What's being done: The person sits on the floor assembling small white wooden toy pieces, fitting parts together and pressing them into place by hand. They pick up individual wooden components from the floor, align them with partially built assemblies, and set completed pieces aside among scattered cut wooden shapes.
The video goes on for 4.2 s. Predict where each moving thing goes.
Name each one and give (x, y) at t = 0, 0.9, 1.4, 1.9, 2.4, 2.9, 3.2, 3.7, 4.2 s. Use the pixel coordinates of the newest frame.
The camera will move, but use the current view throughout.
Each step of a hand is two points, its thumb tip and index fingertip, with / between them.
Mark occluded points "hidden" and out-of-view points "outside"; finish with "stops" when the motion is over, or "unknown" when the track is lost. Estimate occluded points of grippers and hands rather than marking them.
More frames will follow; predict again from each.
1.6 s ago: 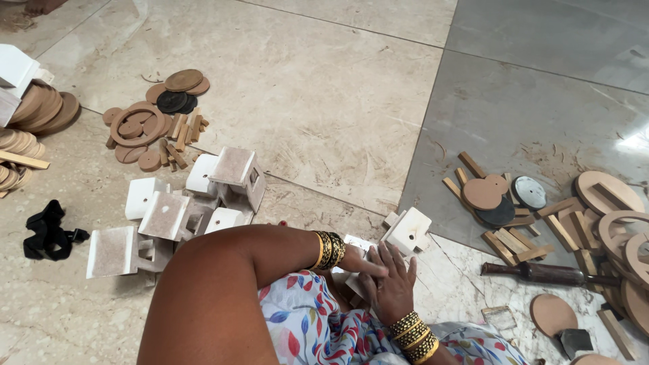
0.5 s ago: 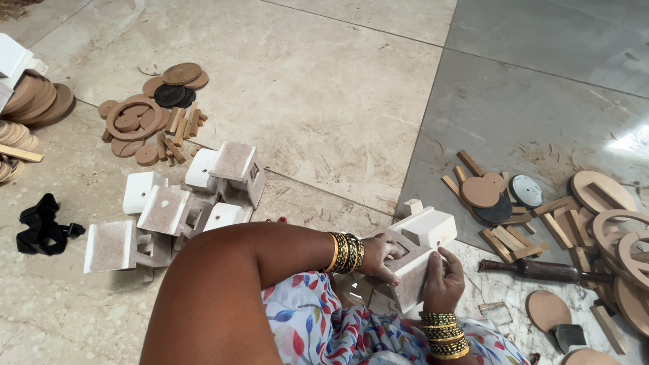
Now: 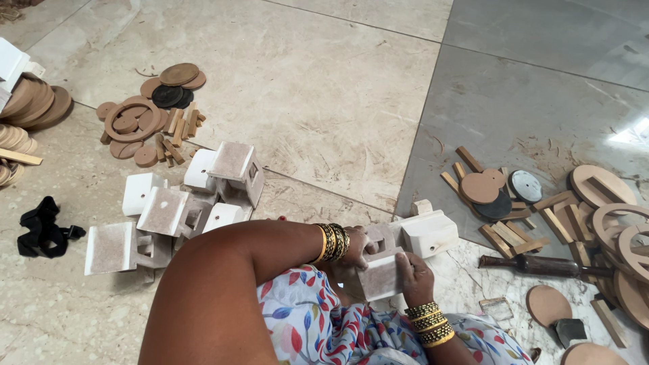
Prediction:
white wooden toy truck body: (404, 253) (424, 259) (429, 266) (429, 260) (422, 250) (421, 249) (419, 256) (410, 255) (409, 255)
left hand: (362, 272)/(372, 251) (383, 285)/(411, 229) (378, 289)/(417, 232) (391, 285)/(428, 225) (377, 269)/(390, 212) (373, 265)/(372, 223) (361, 278)/(365, 219) (346, 274)/(359, 219) (324, 272)/(340, 225)
right hand: (400, 255)/(398, 255) (458, 245)/(437, 245) (453, 246)/(432, 252) (452, 242)/(445, 245) (387, 239)/(406, 216) (375, 247)/(393, 222) (365, 246)/(377, 219) (370, 237)/(387, 214) (346, 257)/(361, 228)

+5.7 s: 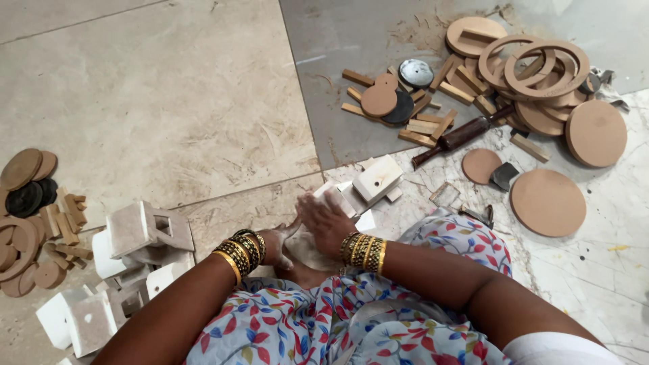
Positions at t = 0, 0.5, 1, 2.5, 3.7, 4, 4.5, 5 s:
small dark piece of sandpaper: hidden hidden hidden (355, 204) (357, 189) (320, 206) (323, 199) (327, 192)
left hand: (289, 271)/(299, 214) (291, 266)/(301, 206) (290, 262)/(300, 205) (283, 271)/(284, 232) (298, 250)/(295, 199) (305, 255)/(308, 212) (307, 256)/(311, 213) (308, 261)/(311, 217)
right hand: (314, 214)/(300, 190) (316, 198)/(321, 166) (318, 199)/(319, 169) (358, 208)/(355, 197) (368, 189)/(366, 191) (326, 223)/(322, 210) (338, 214)/(323, 202) (336, 220)/(319, 207)

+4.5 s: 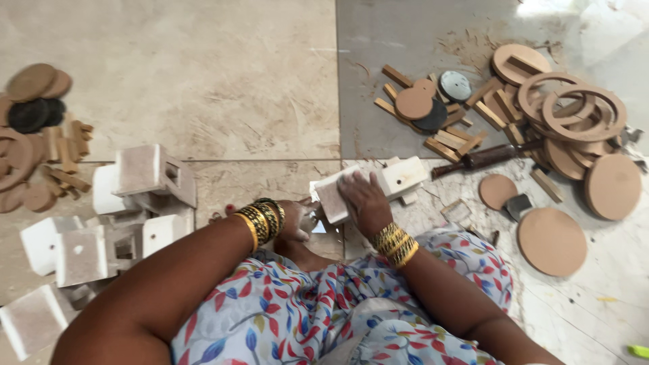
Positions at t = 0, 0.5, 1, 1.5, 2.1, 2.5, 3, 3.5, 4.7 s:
small dark piece of sandpaper: (336, 188) (340, 182) (345, 177) (339, 184) (333, 192) (329, 198) (356, 200) (356, 202) (351, 178)
left hand: (304, 240)/(317, 200) (305, 245)/(316, 204) (311, 258)/(322, 207) (308, 258)/(324, 206) (306, 250)/(318, 211) (305, 247)/(328, 204) (305, 248)/(324, 207) (301, 249)/(326, 211) (308, 244)/(327, 196)
right hand: (346, 207)/(334, 191) (342, 212)/(329, 195) (338, 202)/(334, 189) (325, 196)/(319, 183) (329, 195)/(321, 183) (334, 214)/(327, 202) (343, 213)/(337, 204) (348, 213)/(342, 204) (340, 201)/(338, 189)

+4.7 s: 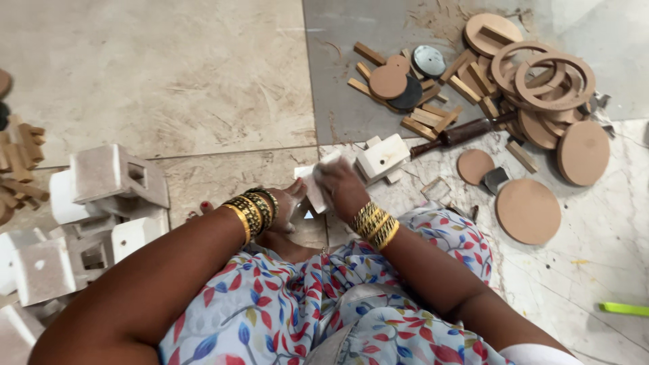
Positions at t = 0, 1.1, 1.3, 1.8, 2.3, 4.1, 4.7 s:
white wooden toy truck body: (355, 172) (342, 158) (319, 147) (84, 103) outside hidden hidden
white wooden toy truck body: (128, 200) (128, 200) (128, 200) (128, 200) (128, 200) (128, 200) (134, 215)
small dark piece of sandpaper: (330, 162) (400, 151) (401, 152) (397, 153) (392, 157) (361, 182) (323, 218)
left hand: (291, 233)/(306, 182) (329, 186)/(333, 130) (316, 155)/(297, 105) (70, 145)/outside outside unknown
right hand: (320, 187)/(317, 175) (404, 145)/(404, 140) (404, 143)/(405, 139) (400, 141)/(400, 137) (397, 147)/(397, 142) (374, 172)/(363, 169) (330, 217)/(329, 197)

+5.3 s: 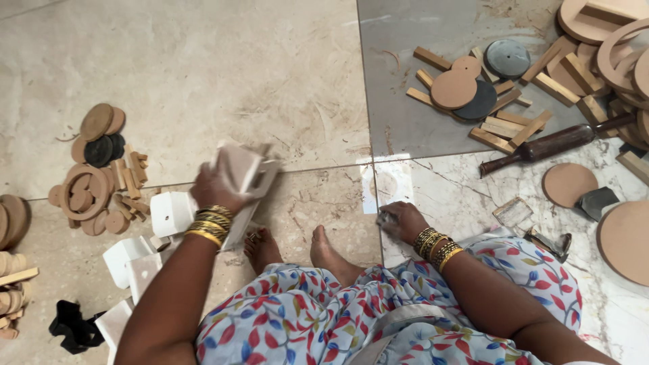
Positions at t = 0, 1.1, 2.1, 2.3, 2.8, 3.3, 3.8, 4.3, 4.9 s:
white wooden toy truck body: (243, 193) (374, 187) (407, 184) (406, 184) (406, 189) (405, 189) (406, 187) stops
small dark piece of sandpaper: (385, 218) (426, 188) (446, 195) hidden hidden hidden hidden hidden hidden
left hand: (262, 198)/(220, 149) (362, 220)/(352, 184) (375, 222)/(370, 163) (375, 224)/(367, 164) (366, 231)/(359, 166) (363, 229)/(358, 165) (376, 234)/(367, 166) (378, 231)/(370, 164) (379, 232)/(358, 176)
right hand: (381, 224)/(380, 211) (425, 185)/(425, 168) (444, 192)/(443, 181) (393, 214)/(388, 198) (377, 210)/(373, 194) (375, 214)/(368, 198) (388, 215)/(381, 200) (387, 208)/(381, 195) (385, 199)/(376, 184)

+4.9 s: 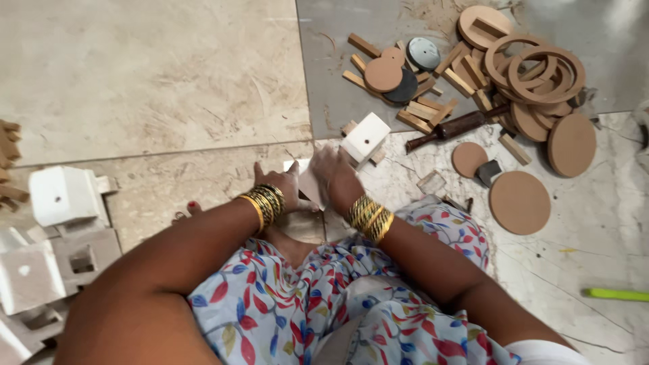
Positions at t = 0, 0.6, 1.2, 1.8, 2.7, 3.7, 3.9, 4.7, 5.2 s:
left hand: (316, 212)/(292, 159) (317, 209)/(291, 160) (302, 203)/(293, 149) (313, 208)/(308, 147) (300, 211)/(310, 146) (297, 214)/(310, 146) (297, 213)/(310, 144) (296, 212)/(307, 148) (294, 209)/(305, 147)
right hand: (320, 181)/(311, 167) (319, 182)/(306, 167) (333, 184)/(323, 170) (331, 199)/(321, 187) (338, 192)/(327, 177) (322, 186)/(313, 173) (321, 182)/(311, 168) (323, 182)/(313, 167) (339, 187)/(328, 173)

